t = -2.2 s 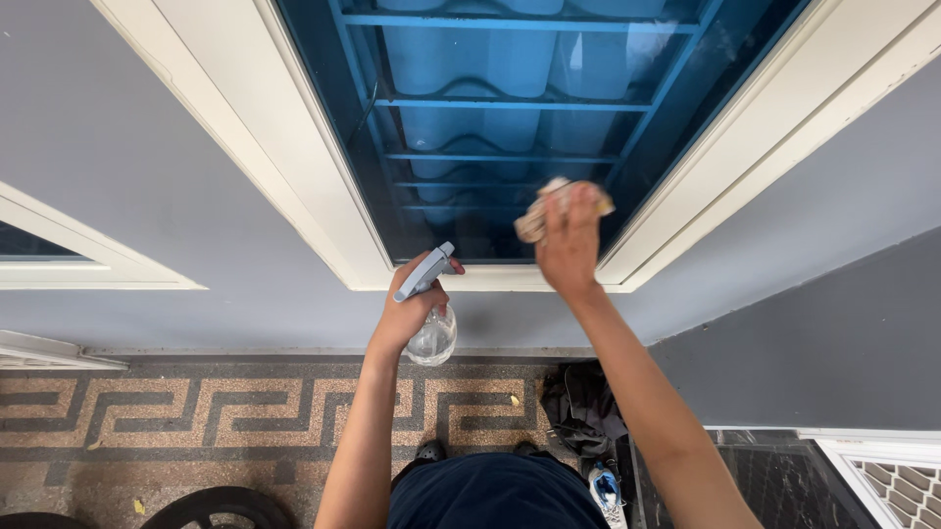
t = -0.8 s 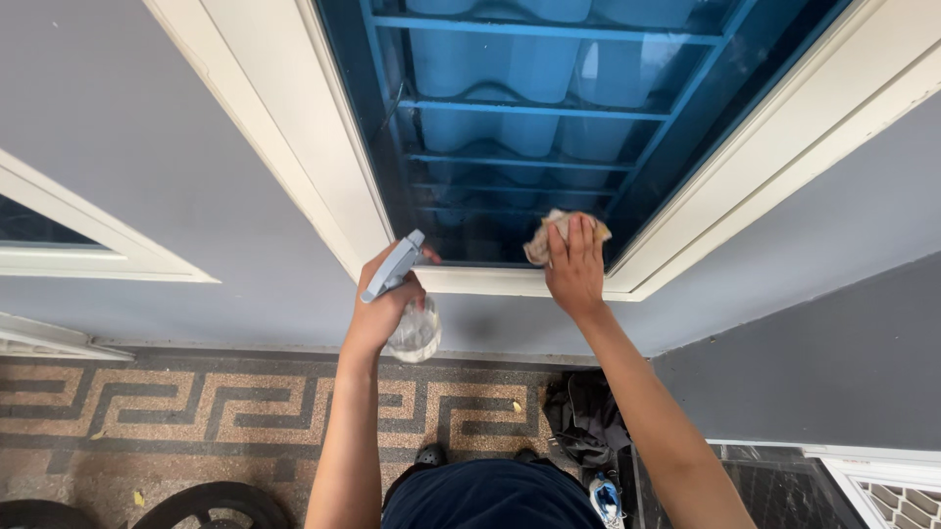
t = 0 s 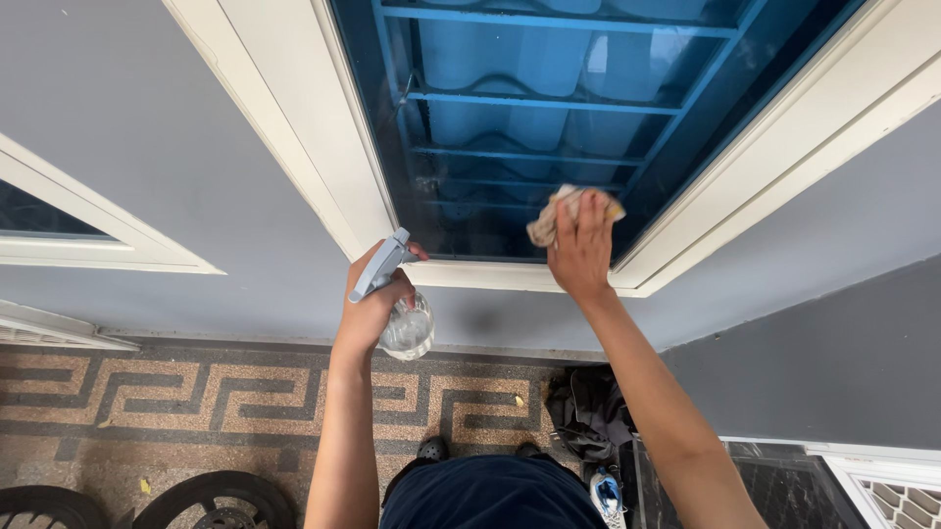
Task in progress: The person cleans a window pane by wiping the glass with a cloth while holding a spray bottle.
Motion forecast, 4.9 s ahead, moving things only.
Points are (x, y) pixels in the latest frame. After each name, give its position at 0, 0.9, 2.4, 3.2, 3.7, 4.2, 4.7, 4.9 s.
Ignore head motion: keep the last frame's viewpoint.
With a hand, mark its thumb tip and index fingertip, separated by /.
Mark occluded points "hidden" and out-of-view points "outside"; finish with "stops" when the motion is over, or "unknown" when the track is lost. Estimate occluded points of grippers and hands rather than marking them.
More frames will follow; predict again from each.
clear spray bottle with grey trigger: (400, 297) (395, 290) (382, 284) (371, 289) (371, 298) (362, 304) (363, 305) (370, 302)
beige and orange checked cloth: (570, 213) (484, 174) (477, 202) (481, 189) (434, 206) (439, 205) (463, 222) (428, 240)
left hand: (405, 291)/(419, 255) (403, 283)/(418, 248) (394, 272)/(408, 239) (382, 279)/(397, 246) (380, 287)/(395, 253) (372, 293)/(387, 259) (372, 294)/(387, 260) (381, 291)/(393, 258)
right hand: (552, 231)/(556, 200) (479, 205)/(469, 168) (476, 221)/(456, 192) (471, 206)/(457, 177) (444, 223)/(419, 195) (444, 228)/(428, 199) (469, 244)/(448, 218) (442, 257)/(416, 235)

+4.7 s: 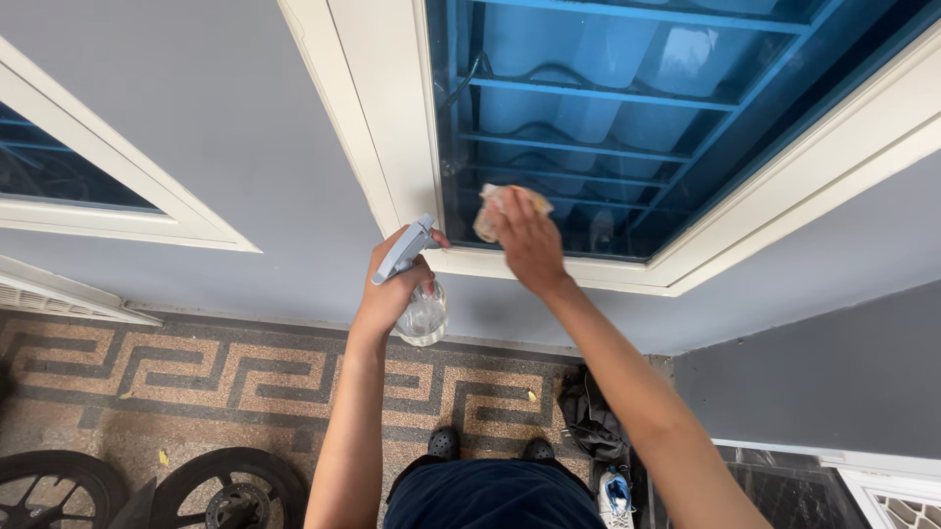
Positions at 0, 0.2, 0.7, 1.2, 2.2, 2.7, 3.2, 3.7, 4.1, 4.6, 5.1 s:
clear spray bottle with grey trigger: (416, 285) (423, 282) (444, 277) (469, 276) (519, 276) (539, 276) (532, 274) (528, 268) (531, 263) (519, 257) (506, 254)
beige and orange checked cloth: (509, 210) (471, 226) (561, 209) (633, 238) (596, 248) (691, 200) (708, 200) (700, 209) (765, 127) (749, 99) (730, 148)
left hand: (425, 275)/(442, 242) (434, 272)/(449, 240) (454, 271)/(471, 238) (481, 270)/(499, 239) (531, 270)/(553, 239) (554, 272)/(575, 245) (545, 271)/(567, 244) (541, 265)/(563, 235) (544, 260)/(568, 231) (532, 255)/(555, 226) (518, 253)/(541, 222)
right hand: (512, 233)/(494, 205) (483, 244)/(459, 221) (558, 232)/(550, 203) (619, 257)/(618, 224) (585, 263)/(596, 234) (650, 222)/(708, 190) (674, 216)/(732, 184) (662, 212)/(723, 184) (696, 145)/(778, 110) (683, 129)/(761, 84) (663, 163)/(730, 126)

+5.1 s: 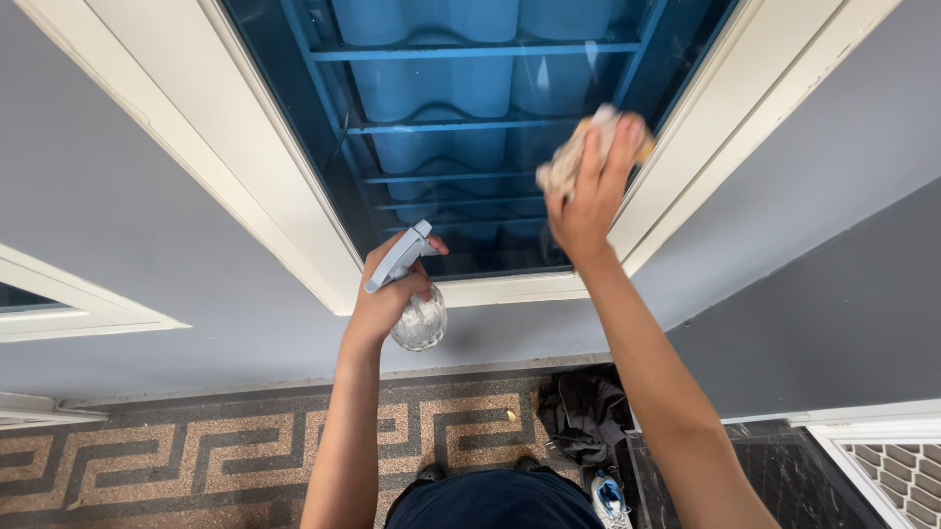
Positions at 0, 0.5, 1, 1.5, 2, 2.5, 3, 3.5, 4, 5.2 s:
clear spray bottle with grey trigger: (410, 288) (418, 288) (394, 295) (392, 299) (394, 301) (369, 301) (366, 299) (351, 302) (346, 305) (336, 309)
beige and orange checked cloth: (594, 151) (550, 186) (512, 196) (503, 135) (553, 112) (525, 137) (458, 170) (387, 132) (387, 42) (409, 44)
left hand: (423, 285)/(438, 251) (429, 282)/(444, 249) (405, 290)/(419, 256) (401, 292)/(416, 258) (401, 295)/(414, 261) (378, 297)/(392, 259) (373, 294)/(386, 257) (360, 295)/(370, 258) (353, 296)/(365, 260) (344, 301)/(353, 265)
right hand: (544, 174)/(587, 133) (520, 210)/(528, 168) (494, 213)/(499, 179) (478, 173)/(492, 122) (500, 151)/(534, 100) (484, 167)/(504, 117) (444, 195)/(426, 151) (395, 174)/(366, 119) (383, 108)/(369, 30) (391, 115)/(364, 40)

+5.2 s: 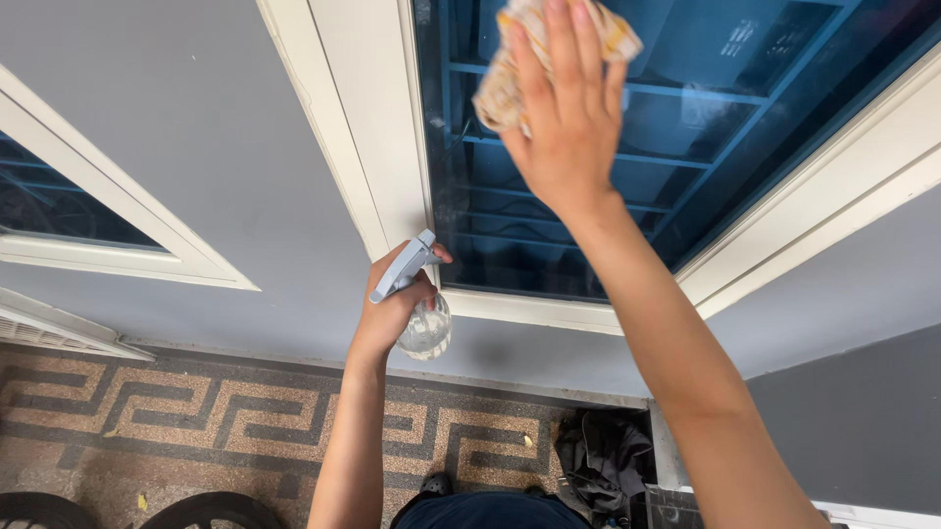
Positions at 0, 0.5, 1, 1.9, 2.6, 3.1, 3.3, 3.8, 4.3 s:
clear spray bottle with grey trigger: (416, 297) (436, 300) (466, 294) (473, 299) (454, 297) (439, 307) (435, 309) (424, 306) (421, 303)
beige and orange checked cloth: (553, 59) (582, 213) (590, 193) (684, 210) (631, 169) (607, 221) (597, 157) (570, 197) (523, 216)
left hand: (425, 291)/(441, 258) (446, 296)/(463, 265) (474, 293)/(495, 262) (483, 295)/(505, 263) (460, 295)/(481, 263) (448, 302)/(465, 273) (443, 304)/(460, 272) (435, 299)/(452, 268) (431, 296)/(449, 266)
right hand: (513, 123)/(516, 49) (553, 232)/(558, 195) (561, 215)/(580, 176) (627, 222)/(669, 190) (581, 194)/(620, 156) (575, 237)/(584, 207) (554, 192)/(577, 150) (537, 221)/(544, 184) (510, 233)/(497, 200)

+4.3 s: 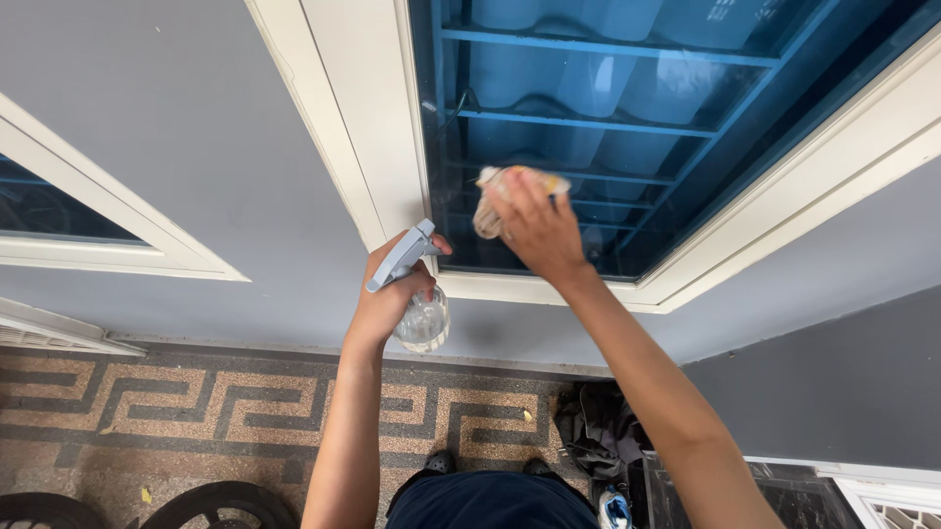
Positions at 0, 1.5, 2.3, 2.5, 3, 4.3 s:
clear spray bottle with grey trigger: (415, 289) (469, 292) (510, 312) (523, 319) (540, 352) (460, 323)
beige and orange checked cloth: (515, 197) (659, 195) (657, 174) (604, 230) (623, 227) (552, 238)
left hand: (425, 282)/(442, 250) (479, 287)/(500, 258) (521, 308)/(539, 277) (531, 314)/(551, 282) (548, 343)/(562, 311) (472, 318)/(488, 289)
right hand: (502, 215)/(488, 180) (612, 215)/(643, 181) (616, 194)/(663, 161) (593, 239)/(593, 214) (616, 246)/(619, 219) (555, 253)/(554, 229)

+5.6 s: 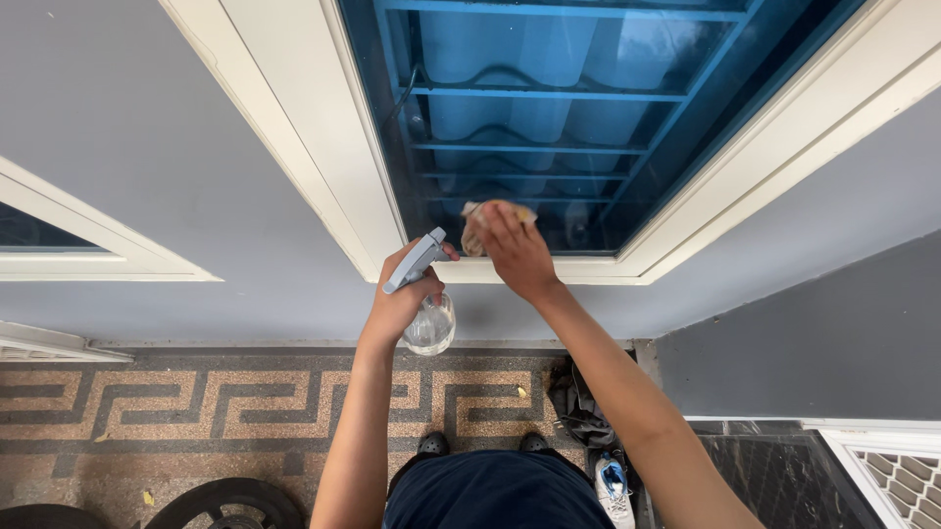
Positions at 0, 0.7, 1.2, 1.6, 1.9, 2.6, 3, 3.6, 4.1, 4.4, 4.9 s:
clear spray bottle with grey trigger: (423, 295) (420, 293) (433, 285) (449, 268) (461, 251) (478, 235) (474, 220) (449, 257) (410, 290) (359, 310) (344, 332)
beige and orange checked cloth: (494, 225) (494, 225) (570, 153) (625, 168) (604, 91) (683, 17) outside (645, 163) (593, 233) (534, 266) (510, 293)
left hand: (435, 287)/(451, 255) (431, 287)/(448, 255) (445, 279)/(462, 249) (462, 264)/(480, 230) (478, 245)/(497, 214) (492, 233)/(515, 201) (488, 216)/(510, 181) (460, 251)/(480, 216) (420, 285)/(436, 248) (374, 306)/(385, 272) (355, 329)/(367, 293)
right hand: (503, 237)/(484, 214) (501, 239)/(477, 216) (523, 184)/(560, 142) (576, 182)/(626, 148) (559, 126)/(605, 72) (635, 59)/outside (665, 29)/outside (619, 178)/(646, 133) (609, 228)/(601, 201) (561, 259)/(533, 237) (538, 287)/(512, 264)

